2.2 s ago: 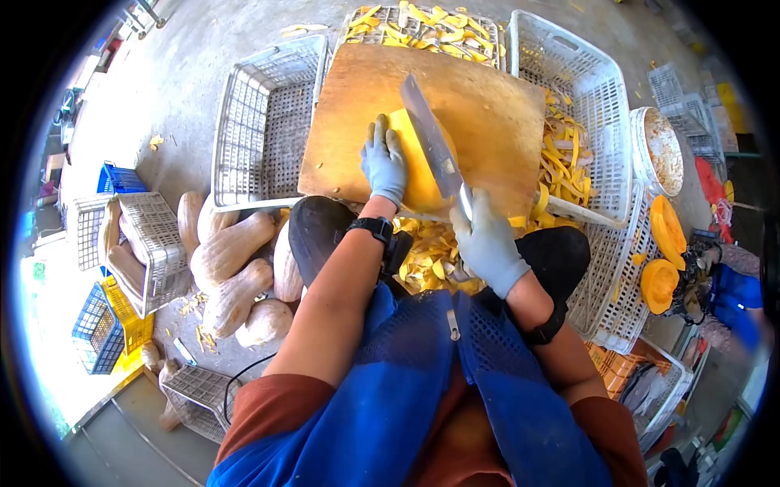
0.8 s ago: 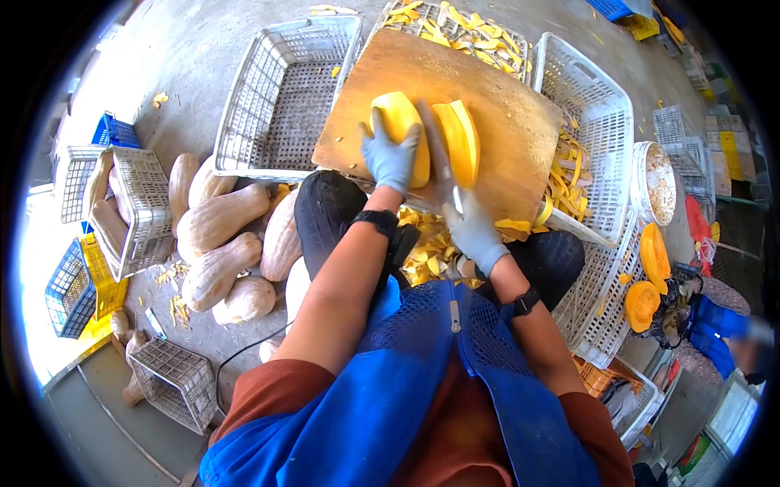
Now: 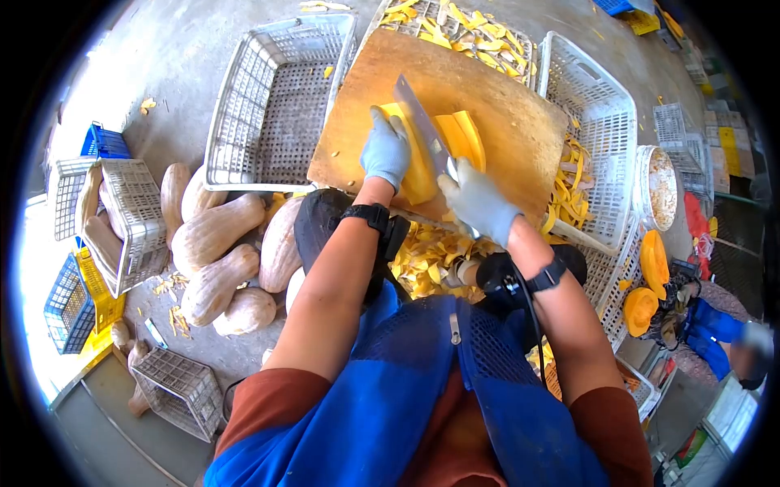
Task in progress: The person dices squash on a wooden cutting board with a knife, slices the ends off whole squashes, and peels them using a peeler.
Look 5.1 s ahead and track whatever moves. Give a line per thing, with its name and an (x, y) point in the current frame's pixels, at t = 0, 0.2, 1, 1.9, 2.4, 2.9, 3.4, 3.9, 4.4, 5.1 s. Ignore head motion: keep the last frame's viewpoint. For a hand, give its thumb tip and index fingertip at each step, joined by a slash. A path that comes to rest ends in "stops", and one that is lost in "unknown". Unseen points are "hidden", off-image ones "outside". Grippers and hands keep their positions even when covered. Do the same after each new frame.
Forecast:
steel cleaver knife: (427, 131) (413, 124) (465, 197) (443, 95) (412, 120) (473, 134) (435, 100) (495, 197) (509, 81) (436, 117)
peeled squash half: (411, 156) (409, 147) (423, 137) (415, 129) (398, 131) (398, 131) (398, 131) (479, 139) (429, 133) (417, 136)
left hand: (398, 119)/(372, 110) (399, 118)/(370, 110) (440, 165)/(389, 129) (391, 154)/(377, 112) (382, 155)/(356, 120) (412, 178)/(395, 135) (333, 104)/(301, 77) (483, 162)/(462, 112) (412, 155)/(389, 97) (409, 166)/(380, 123)
right hand: (439, 179)/(451, 180) (422, 174)/(435, 170) (474, 253)/(484, 246) (451, 161)/(464, 158) (427, 167)/(441, 163) (457, 181)/(470, 177) (449, 158)/(452, 156) (484, 254)/(495, 242) (522, 167)/(529, 158) (446, 185)/(458, 185)

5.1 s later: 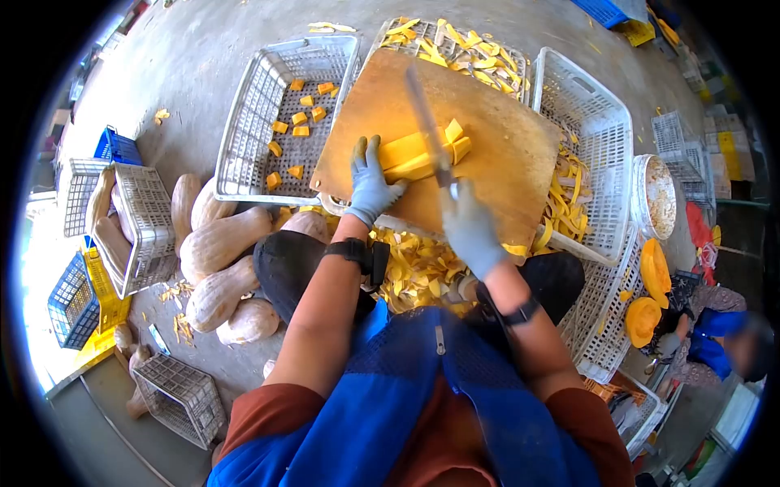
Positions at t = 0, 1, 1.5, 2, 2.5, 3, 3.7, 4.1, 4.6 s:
steel cleaver knife: (430, 131) (467, 150) (360, 117) (490, 166) (490, 169) (487, 171) (487, 171) (487, 171) (505, 174)
peeled squash half: (417, 153) (417, 153) (303, 104) (284, 126) hidden hidden hidden hidden hidden
large peeled squash half: (642, 321) (642, 321) (642, 321) (642, 321) (642, 321) (646, 321) (643, 258) (444, 168) (438, 156)
left hand: (406, 180)/(379, 138) (414, 197)/(385, 153) (308, 125)/(278, 113) (303, 154)/(315, 158) (315, 162)/(322, 171) (302, 159)/(297, 148) (526, 192)/(534, 193) (400, 140)/(399, 132) (437, 140)/(403, 114)
right hand: (439, 195)/(451, 195) (460, 201)/(468, 199) (375, 151)/(380, 152) (485, 211)/(498, 182) (478, 215)/(485, 189) (629, 295)/(637, 297) (642, 276)/(646, 250) (460, 224)/(475, 201) (498, 217)/(516, 195)

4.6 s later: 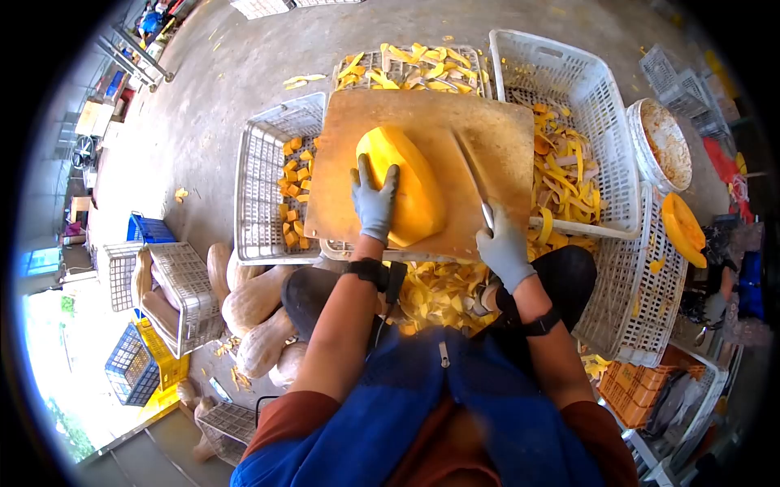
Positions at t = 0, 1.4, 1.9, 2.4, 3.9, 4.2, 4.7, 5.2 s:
steel cleaver knife: (473, 180) (446, 183) (413, 155) (386, 145) (373, 160) (403, 215) (387, 195) (372, 210)
left hand: (396, 170)/(362, 155) (402, 152)/(370, 145) (382, 155)/(371, 145) (387, 155)/(369, 147) (373, 173)/(364, 161) (371, 170)/(362, 159) (327, 196)/(325, 187) (363, 190)/(350, 177)
right hand: (476, 227)/(490, 199) (462, 226)/(472, 224) (432, 203)/(445, 198) (399, 178)/(414, 180) (382, 192)/(398, 186) (410, 245)/(425, 238) (402, 252)/(416, 236) (385, 249)/(402, 236)

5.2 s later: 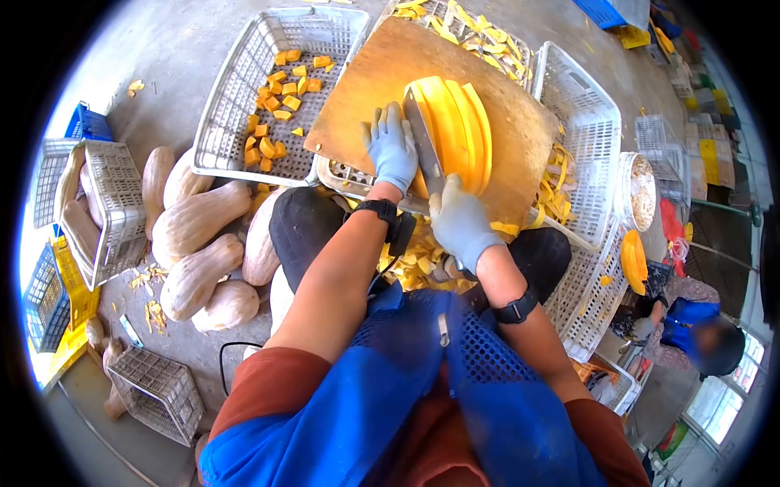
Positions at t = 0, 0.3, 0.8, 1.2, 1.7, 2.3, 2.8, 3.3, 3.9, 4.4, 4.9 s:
steel cleaver knife: (425, 149) (421, 125) (416, 116) (492, 128) (482, 195) (524, 168) (541, 187) (530, 136) (474, 68) (431, 81) (414, 90)
large peeled squash half: (448, 134) (448, 134) (448, 134) (443, 121) (435, 141) (425, 131) (439, 125) (417, 109) (412, 111) (407, 105) (407, 105)
left hand: (407, 124)/(395, 105) (408, 124)/(397, 107) (412, 116)/(405, 104) (429, 106)/(398, 88) (462, 121)/(444, 81) (415, 202)/(417, 166) (456, 189)/(471, 149) (415, 140)/(413, 96) (407, 136)/(409, 93) (396, 121)/(401, 79) (381, 139)/(366, 93)
right hand: (435, 193)/(451, 186) (427, 172)/(439, 166) (423, 164)/(435, 159) (488, 179)/(494, 174) (462, 236)/(471, 231) (511, 213)/(515, 210) (528, 225)/(533, 219) (533, 182)/(537, 171) (471, 123)/(476, 124) (441, 116)/(450, 117) (428, 125)/(438, 123)

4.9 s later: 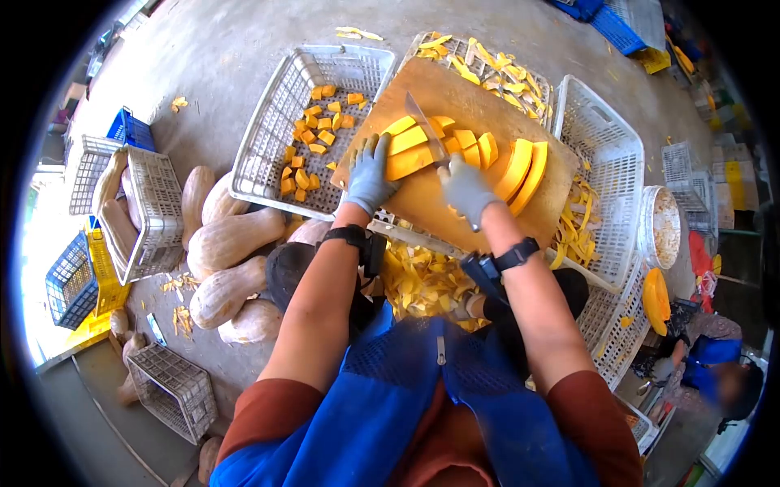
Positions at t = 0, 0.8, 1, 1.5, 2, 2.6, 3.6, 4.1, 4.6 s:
steel cleaver knife: (429, 134) (392, 146) (384, 154) (502, 141) (387, 110) (569, 196) (508, 139) (493, 138) (472, 158)
large peeled squash half: (429, 146) (429, 146) (429, 146) (425, 143) (511, 179) (519, 177) (448, 165) (432, 162) (432, 162)
left hand: (402, 180)/(387, 135) (383, 187)/(364, 152) (383, 190)/(362, 158) (418, 192)/(419, 161) (317, 135)/(297, 115) (517, 205)/(509, 162) (443, 197)/(441, 146) (444, 194)/(432, 160) (445, 187)/(431, 154)
right hand: (441, 168)/(453, 166) (408, 185)/(421, 181) (397, 196)/(411, 190) (489, 166)/(498, 168) (399, 137)/(400, 138) (559, 226)/(561, 230) (517, 176)/(521, 171) (499, 184)/(506, 183) (482, 193)/(490, 193)

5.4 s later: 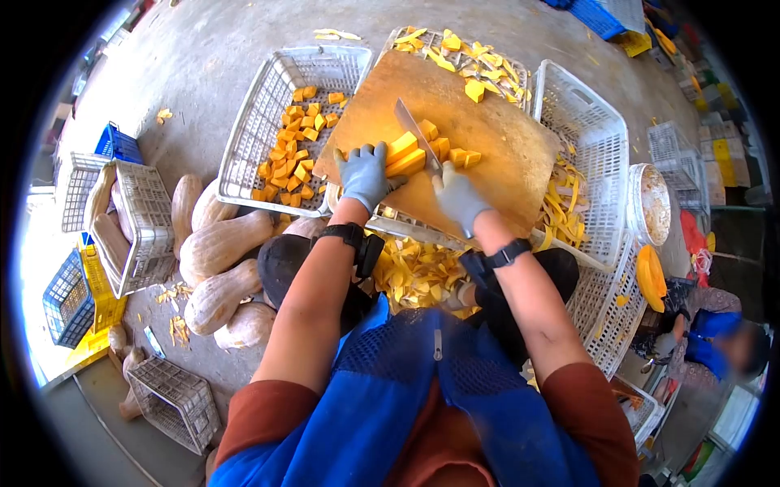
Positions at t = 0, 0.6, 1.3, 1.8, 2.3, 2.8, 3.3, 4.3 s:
steel cleaver knife: (418, 136) (413, 129) (373, 145) (414, 134) (405, 138) (523, 137) (521, 139) (517, 133)
large peeled squash half: (412, 151) (412, 151) (412, 151) (412, 151) (382, 129) (303, 132) stops
left hand: (401, 177)/(383, 146) (404, 166)/(381, 142) (365, 182)/(349, 156) (375, 188)/(357, 162) (395, 160)/(374, 124) (351, 153)/(329, 142) (480, 113)/(488, 89) (439, 54)/(437, 45)
right hand: (439, 169)/(447, 167) (431, 174)/(441, 172) (399, 178)/(408, 175) (424, 179)/(429, 175) (401, 170)/(409, 161) (507, 172)/(520, 153) (496, 159)/(498, 159) (494, 158)/(497, 157)

